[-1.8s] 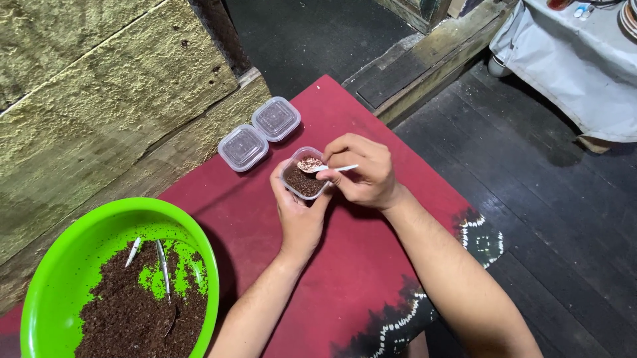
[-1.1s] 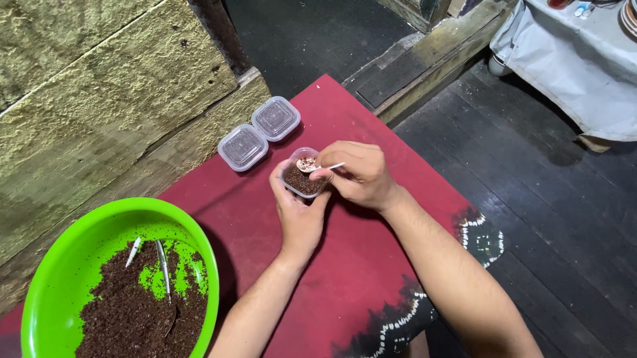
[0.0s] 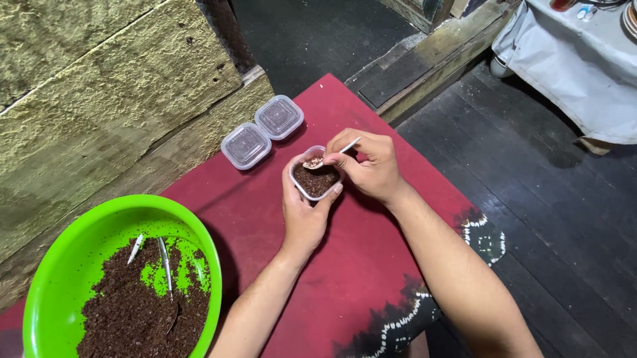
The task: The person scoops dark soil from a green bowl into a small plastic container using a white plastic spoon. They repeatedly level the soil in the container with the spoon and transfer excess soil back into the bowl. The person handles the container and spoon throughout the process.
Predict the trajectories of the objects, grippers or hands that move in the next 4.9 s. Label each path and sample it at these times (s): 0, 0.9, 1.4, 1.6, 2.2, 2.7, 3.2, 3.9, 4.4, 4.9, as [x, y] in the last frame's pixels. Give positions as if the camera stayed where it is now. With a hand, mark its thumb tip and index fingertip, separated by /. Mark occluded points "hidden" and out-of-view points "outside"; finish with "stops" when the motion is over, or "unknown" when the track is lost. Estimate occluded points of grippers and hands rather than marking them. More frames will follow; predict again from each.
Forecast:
small clear plastic container of dark soil: [316, 174] [321, 174] [323, 172] [326, 172] [326, 170] [327, 169] [331, 172] stops
white plastic spoon: [331, 156] [330, 159] [335, 153] [336, 152] [338, 151] [345, 143] [348, 143] [351, 146] stops
left hand: [346, 184]/[305, 153] [346, 191]/[297, 159] [348, 189]/[303, 155] [348, 191]/[304, 156] [348, 193]/[305, 151] [349, 193]/[307, 152] [350, 196]/[310, 153] [351, 198]/[316, 153] [350, 196]/[314, 152] [355, 196]/[314, 150]
right hand: [321, 154]/[330, 161] [326, 148]/[333, 158] [329, 136]/[330, 146] [330, 134]/[330, 144] [334, 130]/[333, 137] [346, 118]/[340, 121] [343, 120]/[340, 121] [345, 122]/[342, 119] [347, 123]/[343, 122] [350, 121]/[348, 121]

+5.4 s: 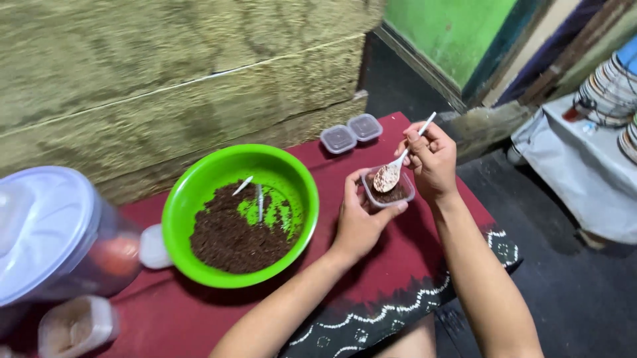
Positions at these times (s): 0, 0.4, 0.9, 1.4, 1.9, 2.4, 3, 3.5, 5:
small clear plastic container of dark soil: [388, 186] [259, 227] [183, 236] [184, 237] [189, 237] [221, 196] [217, 180] [215, 179] [222, 182]
white plastic spoon: [403, 156] [332, 162] [256, 199] [244, 228] [257, 207] [275, 150] [232, 161] [232, 162] [241, 174]
left hand: [408, 208]/[372, 170] [278, 249]/[239, 207] [210, 248]/[157, 227] [211, 250]/[155, 231] [215, 249]/[162, 230] [242, 212]/[200, 184] [236, 195]/[200, 167] [234, 195]/[193, 167] [239, 199]/[200, 169]
right hand: [410, 128]/[406, 130] [344, 134]/[340, 141] [256, 185]/[258, 188] [249, 226]/[252, 221] [264, 201]/[262, 200] [298, 146]/[291, 148] [259, 157]/[253, 161] [259, 160]/[241, 155] [272, 169]/[250, 168]

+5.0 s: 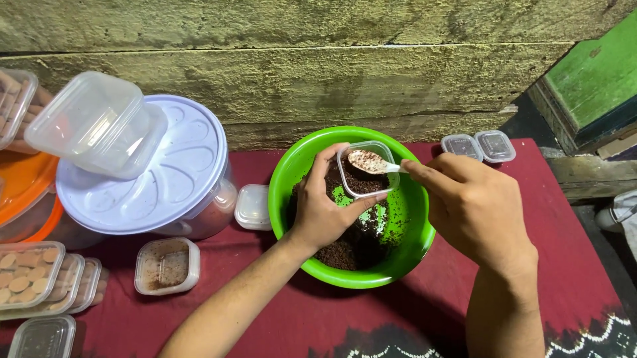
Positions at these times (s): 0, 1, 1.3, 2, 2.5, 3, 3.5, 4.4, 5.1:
small clear plastic container of dark soil: [367, 170] [357, 164] [356, 164] [358, 166] [358, 165] [360, 166] [361, 167] [365, 168] [382, 188]
white plastic spoon: [390, 167] [378, 168] [377, 169] [381, 169] [377, 173] [377, 177] [380, 172] [382, 179] [400, 188]
left hand: [381, 196]/[347, 148] [374, 184]/[338, 147] [372, 184]/[335, 146] [375, 186]/[336, 149] [373, 184]/[335, 149] [377, 186]/[337, 149] [377, 186]/[338, 150] [379, 191]/[341, 151] [392, 218]/[363, 159]
right hand: [429, 173]/[405, 164] [414, 192]/[391, 169] [410, 202]/[389, 170] [407, 196]/[395, 172] [404, 202]/[389, 175] [412, 202]/[394, 178] [415, 205]/[396, 175] [425, 205]/[398, 179] [443, 194]/[414, 183]

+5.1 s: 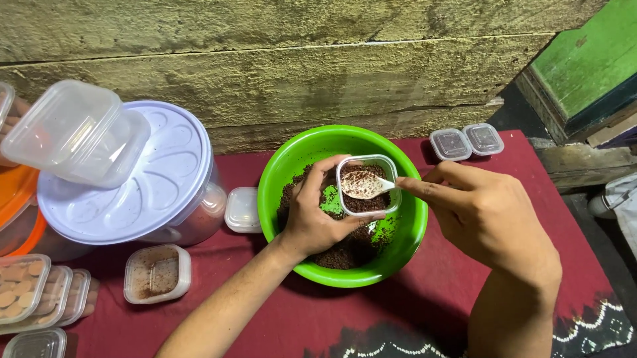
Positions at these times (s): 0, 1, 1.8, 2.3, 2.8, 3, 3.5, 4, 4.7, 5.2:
small clear plastic container of dark soil: [367, 186] [370, 189] [371, 189] [372, 186] [371, 187] [372, 189] [375, 192] [377, 194] [327, 150] [329, 152]
white plastic spoon: [386, 185] [389, 188] [388, 180] [399, 174] [394, 186] [398, 181] [403, 182] [402, 185] [389, 198] [365, 222]
left hand: [379, 216]/[348, 158] [380, 220]/[350, 161] [383, 218]/[354, 162] [382, 214]/[351, 160] [381, 212]/[354, 158] [381, 213]/[359, 160] [380, 214]/[367, 163] [383, 219]/[369, 164] [342, 172]/[309, 123] [343, 175]/[310, 124]
right hand: [429, 189]/[399, 180] [431, 183]/[404, 181] [439, 177]/[402, 176] [451, 171]/[418, 169] [427, 178]/[408, 179] [433, 171]/[413, 174] [431, 173]/[414, 171] [434, 172]/[414, 175] [410, 185]/[410, 190] [385, 220]/[381, 213]

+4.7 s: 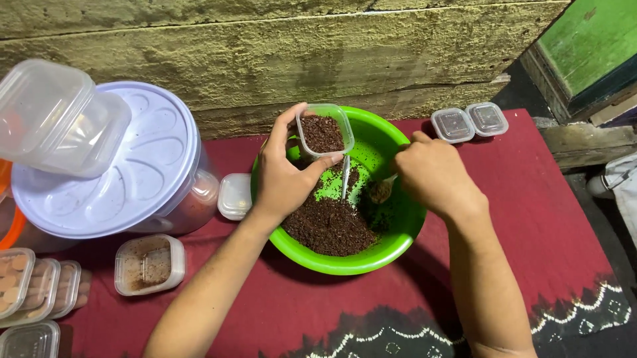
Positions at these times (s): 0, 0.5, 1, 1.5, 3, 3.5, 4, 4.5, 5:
small clear plastic container of dark soil: [323, 132] [326, 134] [329, 138] [360, 169] [436, 291] [428, 279] [429, 279] [455, 315] [428, 195]
white plastic spoon: [389, 182] [364, 207] [391, 179] [398, 152] [455, 309] [453, 307] [469, 304] outside [488, 233]
left hand: [340, 156]/[304, 102] [341, 158]/[305, 103] [343, 159]/[312, 115] [367, 195]/[351, 148] [444, 319]/[430, 265] [434, 305]/[418, 252] [441, 308]/[424, 258] [467, 356]/[442, 274] [449, 236]/[407, 156]
right hand: [411, 168]/[411, 173] [385, 204]/[381, 198] [421, 168]/[397, 170] [441, 153]/[413, 146] [486, 345]/[474, 316] [467, 328]/[468, 322] [471, 309]/[478, 314] outside [476, 264]/[502, 244]

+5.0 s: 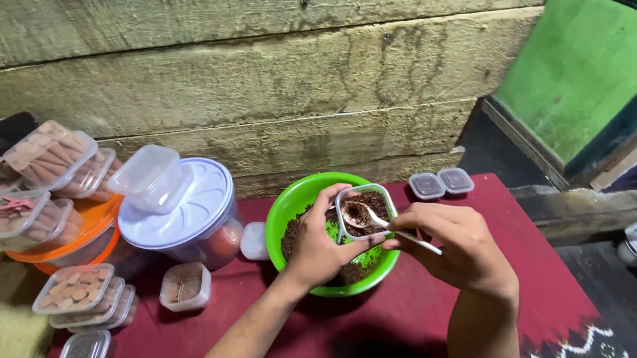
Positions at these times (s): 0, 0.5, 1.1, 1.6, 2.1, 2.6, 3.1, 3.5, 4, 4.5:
small clear plastic container of dark soil: [365, 213] [353, 187] stops
white plastic spoon: [388, 226] [389, 193] [363, 193] [363, 199] [358, 199] [371, 196] [379, 196] [377, 194] [372, 199] [379, 197]
left hand: [381, 239]/[352, 189] [373, 209]/[337, 171] [360, 209]/[335, 170] [364, 213]/[333, 174] [363, 211]/[330, 171] [369, 208]/[336, 172] stops
right hand: [386, 247]/[395, 231] [384, 210]/[395, 199] [355, 209]/[368, 202] [356, 212]/[367, 206] [353, 213]/[362, 207] [368, 210]/[375, 205] [378, 209]/[384, 202] [371, 209]/[380, 201] [367, 213]/[375, 206] [374, 214]/[384, 204]

